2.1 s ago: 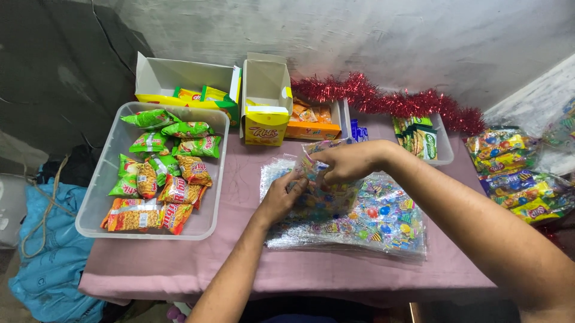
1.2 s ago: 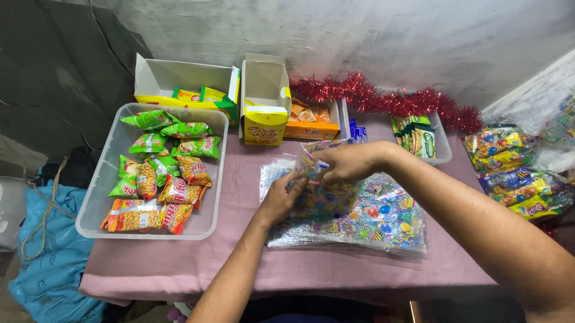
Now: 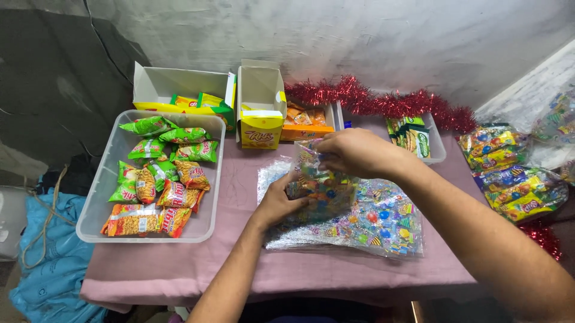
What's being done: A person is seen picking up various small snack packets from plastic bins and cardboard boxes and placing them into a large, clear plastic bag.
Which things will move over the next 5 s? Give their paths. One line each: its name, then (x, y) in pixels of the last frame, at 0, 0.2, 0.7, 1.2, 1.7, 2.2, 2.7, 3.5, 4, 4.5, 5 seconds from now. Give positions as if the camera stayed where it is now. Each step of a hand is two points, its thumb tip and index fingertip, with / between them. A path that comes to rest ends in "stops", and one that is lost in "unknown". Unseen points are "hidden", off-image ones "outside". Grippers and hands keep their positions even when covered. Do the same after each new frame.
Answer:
clear plastic bag with balloon print: (323, 184) (323, 179) (340, 168) (341, 176) (335, 178) (336, 175) (338, 176) (338, 177) (338, 175) (338, 176) (336, 180)
blue snack packet: (355, 135) (355, 135) (355, 135) (355, 135) (355, 135) (355, 135) (354, 129) (350, 128) (399, 104) (367, 106) (348, 131)
left hand: (313, 200)/(309, 175) (316, 196)/(310, 173) (330, 201)/(318, 172) (322, 197)/(320, 179) (318, 197)/(317, 180) (320, 194)/(316, 178) (319, 194)/(317, 178) (317, 193)/(314, 177) (316, 192)/(313, 175) (316, 193)/(314, 174) (322, 194)/(315, 175)
right hand: (325, 164)/(321, 161) (329, 158)/(330, 154) (363, 157)/(362, 155) (371, 169)/(370, 168) (403, 132)/(409, 136) (360, 140)/(362, 128) (347, 143)/(354, 135) (347, 143)/(349, 129) (393, 107)/(397, 96) (359, 105)/(351, 85) (332, 129)/(345, 115)

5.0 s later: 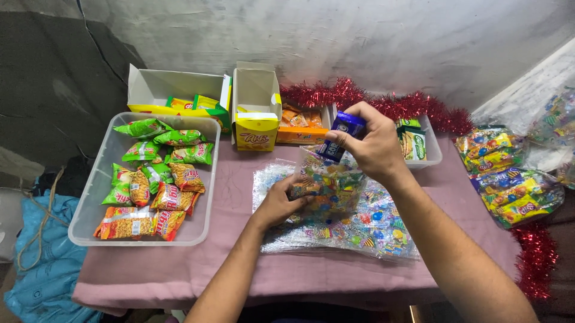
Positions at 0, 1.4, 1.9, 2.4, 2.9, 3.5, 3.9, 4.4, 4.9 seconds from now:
clear plastic bag with balloon print: (331, 186) (331, 191) (331, 194) (329, 194) (327, 197) (336, 190) (367, 180) (350, 188) (350, 188)
blue snack packet: (341, 137) (316, 155) hidden hidden hidden hidden hidden hidden hidden
left hand: (316, 199)/(310, 180) (305, 186)/(314, 184) (304, 185)/(313, 187) (303, 185)/(314, 185) (318, 201)/(313, 190) (326, 197)/(319, 187) (354, 199)/(345, 183) (345, 206)/(336, 194) (343, 204)/(334, 192)
right hand: (326, 135)/(339, 121) (327, 160)/(316, 158) (316, 174)/(309, 181) (318, 183)/(325, 193) (318, 187)/(326, 193) (354, 176)/(347, 177) (391, 156)/(396, 158) (409, 150)/(414, 134) (405, 148)/(413, 136)

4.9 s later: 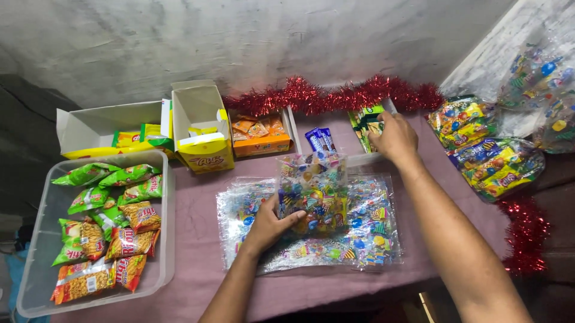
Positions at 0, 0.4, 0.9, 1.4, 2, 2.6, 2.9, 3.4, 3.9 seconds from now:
clear plastic bag with balloon print: (313, 195) (313, 196) (314, 196) (314, 196) (318, 202) (308, 210) (307, 212) (306, 212) (304, 216)
green and white cracker packet: (375, 133) (375, 135) (376, 135) (383, 129) (324, 181) (294, 200) (286, 191) (298, 200) hidden
left hand: (307, 215)/(298, 201) (308, 215)/(299, 202) (307, 215)/(298, 202) (306, 216)/(297, 203) (310, 224)/(304, 200) (292, 221)/(291, 196) (289, 221)/(290, 202) (286, 215)/(292, 206) (298, 229)/(294, 201)
right hand: (371, 136)/(378, 123) (374, 138)/(379, 118) (375, 143)/(380, 116) (384, 130)/(387, 102) (338, 174)/(331, 160) (310, 194)/(303, 194) (307, 188)/(295, 185) (323, 193)/(312, 197) (318, 198)/(314, 201)

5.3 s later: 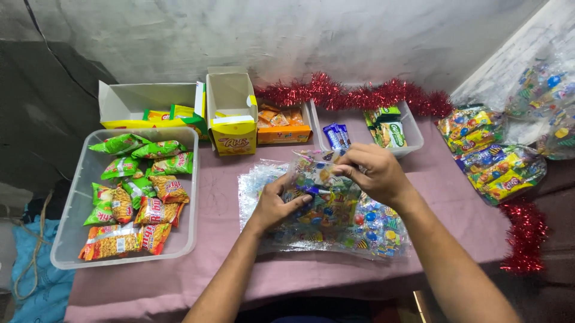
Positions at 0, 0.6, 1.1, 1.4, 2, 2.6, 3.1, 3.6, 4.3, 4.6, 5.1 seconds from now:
clear plastic bag with balloon print: (323, 191) (315, 177) (314, 178) (294, 178) (273, 186) (276, 188) (276, 186) (274, 182) (280, 189) (290, 194) (289, 193)
left hand: (310, 197)/(304, 184) (251, 172)/(266, 166) (290, 201)/(292, 194) (260, 196)/(264, 179) (255, 206)/(254, 186) (261, 198)/(253, 182) (259, 204)/(250, 187) (258, 197)/(243, 179) (263, 203)/(252, 183) (264, 216)/(254, 190) (264, 210)/(258, 186)
right hand: (332, 167)/(335, 170) (359, 165)/(354, 177) (355, 169)/(346, 185) (332, 172)/(326, 188) (321, 190)/(321, 174) (323, 192)/(326, 179) (328, 189)/(324, 177) (314, 199)/(321, 194) (323, 170)/(319, 182) (324, 159)/(324, 167) (325, 163)/(319, 145)

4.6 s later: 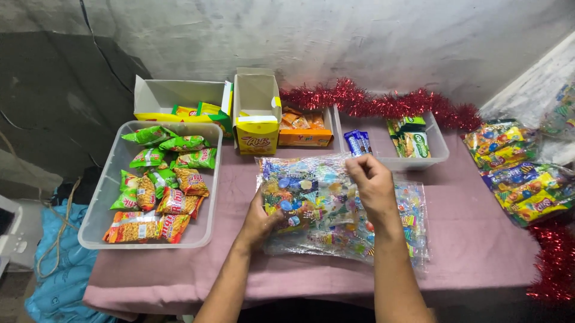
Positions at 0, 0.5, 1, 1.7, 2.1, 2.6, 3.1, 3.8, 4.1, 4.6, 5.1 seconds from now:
clear plastic bag with balloon print: (310, 194) (309, 193) (307, 192) (301, 190) (300, 187) (308, 173) (306, 182) (303, 175) (307, 178) (306, 180) (311, 183)
left hand: (282, 214)/(273, 188) (283, 207)/(277, 184) (284, 207)/(276, 181) (279, 203)/(268, 177) (279, 199)/(266, 175) (294, 182)/(279, 166) (294, 193)/(283, 173) (289, 188)/(280, 174) (292, 192)/(282, 174) stops
right hand: (347, 161)/(346, 169) (348, 165)/(343, 146) (344, 167)/(345, 161) (346, 179)/(340, 177) (348, 190)/(342, 183) (352, 192)/(352, 175) (352, 192)/(347, 181) (348, 194)/(350, 198) (348, 195)/(348, 198) (347, 180)/(349, 186) (360, 165)/(355, 173)

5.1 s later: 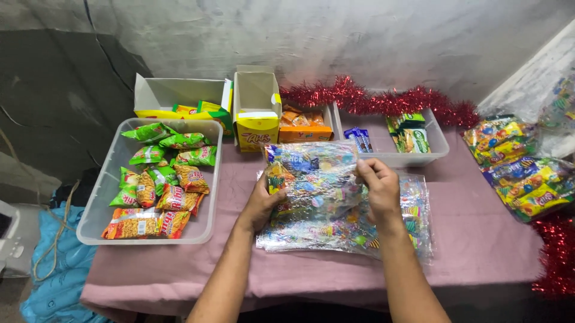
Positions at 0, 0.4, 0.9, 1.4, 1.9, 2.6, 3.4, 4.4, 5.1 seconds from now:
right hand: (361, 161)/(356, 169) (357, 155)/(356, 163) (369, 148)/(366, 143) (356, 153)/(351, 145) (363, 151)/(361, 145) (356, 174)/(359, 156) (353, 192)/(356, 192) (362, 185)/(371, 169) (361, 156)/(362, 153)

